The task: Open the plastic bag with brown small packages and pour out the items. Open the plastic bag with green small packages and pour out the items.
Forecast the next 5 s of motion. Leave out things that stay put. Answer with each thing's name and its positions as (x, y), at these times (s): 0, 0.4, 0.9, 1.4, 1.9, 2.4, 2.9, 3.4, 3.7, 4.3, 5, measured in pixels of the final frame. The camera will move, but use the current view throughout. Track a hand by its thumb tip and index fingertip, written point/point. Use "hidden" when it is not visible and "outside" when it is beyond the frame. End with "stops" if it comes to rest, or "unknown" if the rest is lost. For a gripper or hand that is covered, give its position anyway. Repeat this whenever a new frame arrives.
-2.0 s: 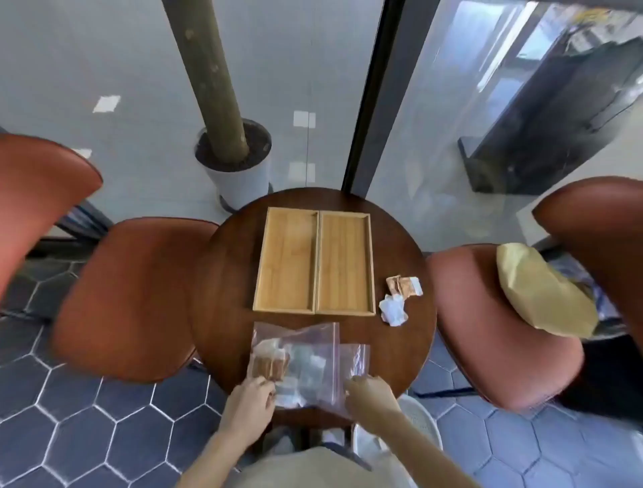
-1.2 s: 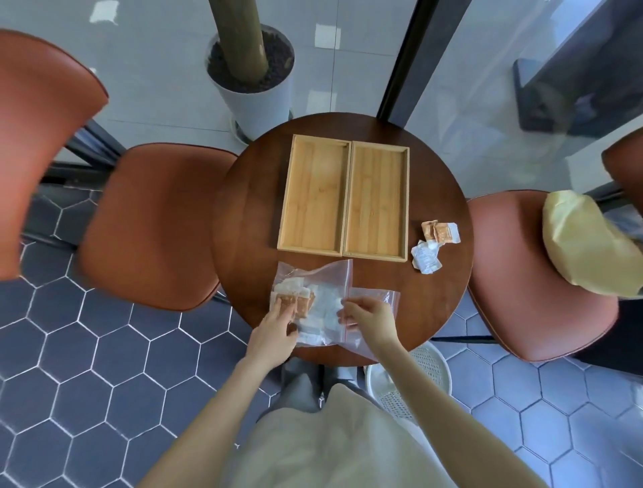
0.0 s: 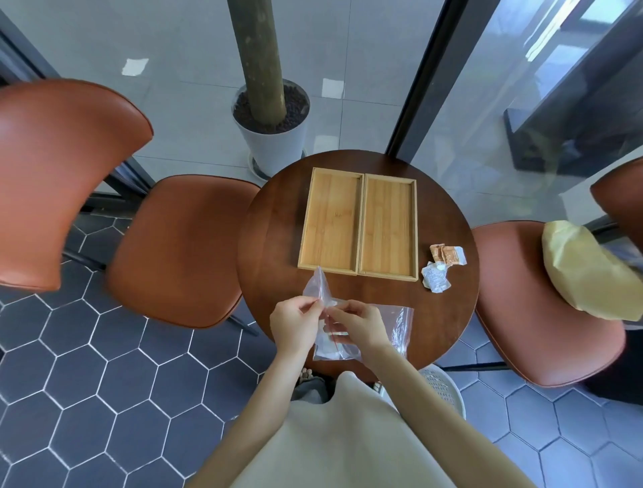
clear zip bag: (321, 309) (332, 318) (322, 308) (362, 289) (360, 252) (351, 220) (341, 204) (349, 207) (344, 208) (339, 286) (310, 300)
bunch of brown packets: hidden (317, 309) (336, 305) (358, 299) (376, 294) (359, 255) (332, 221) stops
left hand: (320, 298)/(320, 296) (297, 310)/(295, 310) (306, 287)/(305, 283) (332, 252)/(335, 254) (305, 218)/(315, 221) (321, 276)/(307, 254) (319, 280)/(307, 259) (318, 279)/(308, 259) (307, 251)/(307, 253) (319, 255)/(321, 256) (277, 289)/(283, 284)
right hand: (328, 309)/(328, 316) (368, 298)/(367, 293) (367, 300)/(353, 299) (360, 290)/(345, 295) (388, 273)/(371, 274) (363, 242)/(365, 249) (357, 225)/(359, 229) (363, 213)/(359, 215) (373, 227)/(367, 228) (377, 282)/(375, 278) (348, 320)/(343, 324)

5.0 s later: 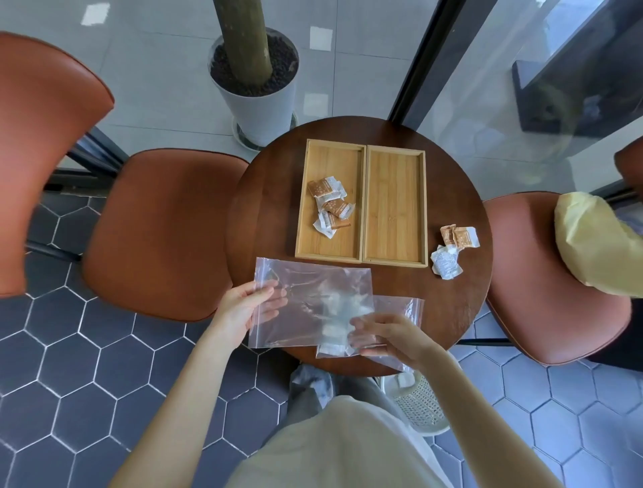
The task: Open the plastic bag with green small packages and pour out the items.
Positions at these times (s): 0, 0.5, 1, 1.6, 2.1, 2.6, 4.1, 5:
clear zip bag: (311, 305) (296, 301) (286, 299) stops
clear zip bag: (374, 327) (374, 327) (374, 327) (369, 328) (375, 315) (381, 308) (378, 312) (395, 329)
bunch of green packets: (344, 322) (344, 322) (344, 322) (344, 322) (352, 317) (373, 311) (375, 310) (371, 335)
left hand: (273, 290)/(279, 284) (277, 299)/(262, 274) (311, 319)/(298, 290) (313, 331)/(298, 292) (317, 317)/(301, 289) (322, 307)/(313, 293) (366, 317)/(369, 320) (397, 302)/(406, 294)
right hand: (355, 323)/(348, 324) (336, 322)/(333, 323) (343, 329)/(338, 330) (403, 331)/(412, 330) (399, 315)/(397, 315) (391, 312)/(388, 308) (406, 306)/(401, 308) (413, 324)/(401, 322)

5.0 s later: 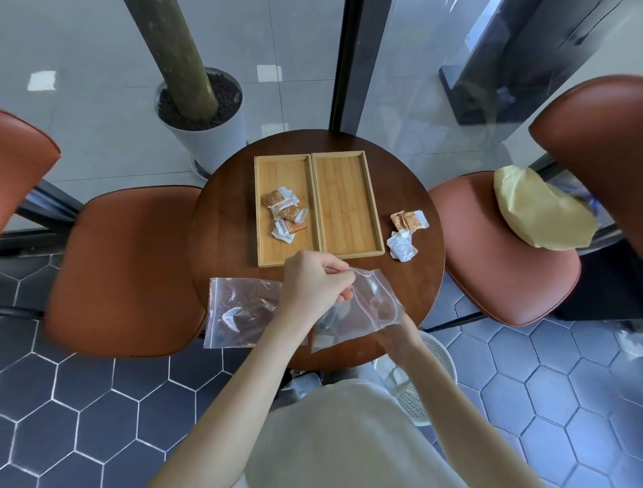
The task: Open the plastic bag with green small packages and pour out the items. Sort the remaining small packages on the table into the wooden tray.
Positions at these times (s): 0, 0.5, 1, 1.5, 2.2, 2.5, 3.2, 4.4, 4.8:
clear zip bag: (357, 309) (371, 278) (362, 254) (361, 214) (356, 201) (357, 194) (378, 195) (304, 307) (295, 321)
bunch of green packets: (335, 318) (372, 283) (378, 287) (362, 248) (348, 207) (338, 208) stops
left hand: (343, 276)/(350, 267) (330, 242)/(342, 236) (312, 257)/(315, 253) (315, 283)/(299, 255) (311, 290)/(299, 256) (307, 288)/(299, 256) (307, 286)/(299, 255) (265, 312)/(266, 303) (240, 290)/(251, 297)
right hand: (375, 303)/(364, 304) (382, 291)/(368, 293) (383, 277)/(378, 279) (367, 237)/(366, 237) (370, 206)/(366, 201) (370, 189)/(367, 186) (377, 184)/(383, 174) (345, 265)/(340, 275) (332, 272)/(327, 284)

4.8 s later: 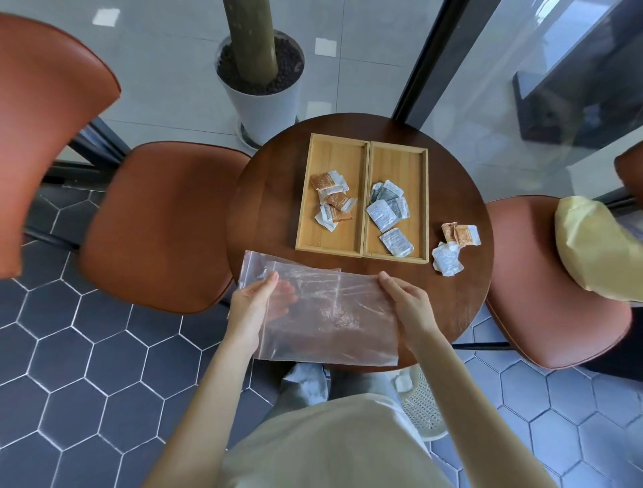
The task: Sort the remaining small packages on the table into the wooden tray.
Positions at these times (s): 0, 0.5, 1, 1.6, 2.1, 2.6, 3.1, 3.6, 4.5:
clear zip bag: (328, 316) (288, 289) (286, 289) (290, 284) stops
green and white packet: (448, 262) (448, 262) (448, 262) (448, 262) (448, 262) (448, 262) (447, 270) (447, 274) (409, 215)
green and white packet: (444, 253) (444, 253) (444, 253) (444, 253) (444, 253) (444, 253) (443, 261) (437, 264) (370, 220)
left hand: (279, 272)/(288, 282) (242, 254)/(242, 260) (303, 311)/(302, 281) (335, 266)/(324, 263) (424, 245)/(420, 234) (439, 255)/(438, 238) (449, 251)/(443, 248) (438, 257)/(435, 257) (370, 216)/(371, 216)
right hand: (378, 274)/(369, 285) (329, 325)/(331, 322) (319, 324)/(323, 322) (356, 283)/(355, 284) (450, 266)/(446, 260) (451, 263)/(460, 260) (446, 271)/(453, 265) (457, 275)/(456, 277) (417, 215)/(415, 218)

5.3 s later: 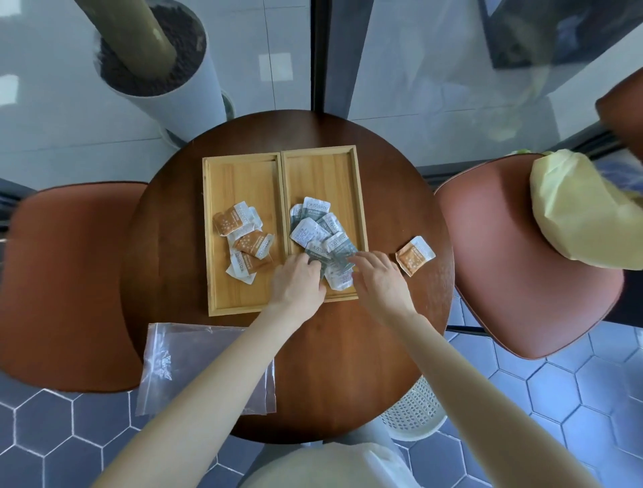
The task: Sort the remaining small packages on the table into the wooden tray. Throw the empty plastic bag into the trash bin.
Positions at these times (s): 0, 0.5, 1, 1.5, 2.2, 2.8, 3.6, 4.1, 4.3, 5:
brown and white packet: (414, 256) (414, 256) (417, 260) (384, 241) (265, 278) (267, 272) (259, 287) stops
brown and white packet: (401, 264) (401, 264) (398, 290) (349, 279) (227, 287) (223, 280) (223, 291) stops
left hand: (320, 275)/(316, 264) (396, 289)/(391, 249) (378, 297)/(386, 286) (343, 274)/(341, 264) (228, 281)/(223, 268) (251, 320)/(243, 297) (251, 230)/(242, 208) (241, 273)/(239, 260) (231, 284)/(228, 266) (148, 377)/(123, 371)
right hand: (357, 272)/(351, 257) (418, 256)/(434, 233) (418, 265)/(431, 255) (400, 235)/(398, 236) (274, 269)/(272, 259) (275, 312)/(273, 291) (256, 271)/(258, 234) (248, 262)/(253, 230) (251, 273)/(250, 241) (261, 396)/(268, 358)

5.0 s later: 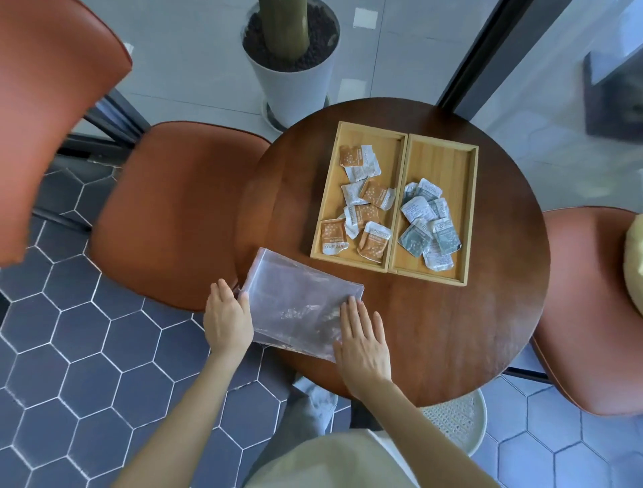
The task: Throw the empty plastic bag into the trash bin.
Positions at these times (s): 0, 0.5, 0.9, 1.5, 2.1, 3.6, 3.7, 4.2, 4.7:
clear zip bag: (298, 306) (297, 310) (312, 312) (344, 303) (352, 315) (424, 303) (414, 308) (439, 344) (531, 431)
clear zip bag: (299, 303) (298, 307) (312, 309) (344, 305) (352, 314) (425, 300) (414, 306) (438, 342) (530, 430)
left hand: (241, 295)/(218, 283) (241, 311)/(243, 309) (277, 306)/(286, 295) (283, 274)/(308, 274) (305, 284)/(317, 264) (388, 298)/(384, 281) (385, 297)/(383, 288) (428, 289)/(428, 282) (493, 415)/(500, 404)
right hand: (337, 346)/(346, 315) (335, 335)/(343, 295) (346, 296)/(354, 248) (375, 294)/(374, 307) (393, 290)/(387, 275) (468, 299)/(459, 282) (445, 312)/(469, 277) (453, 348)/(447, 328) (539, 437)/(533, 432)

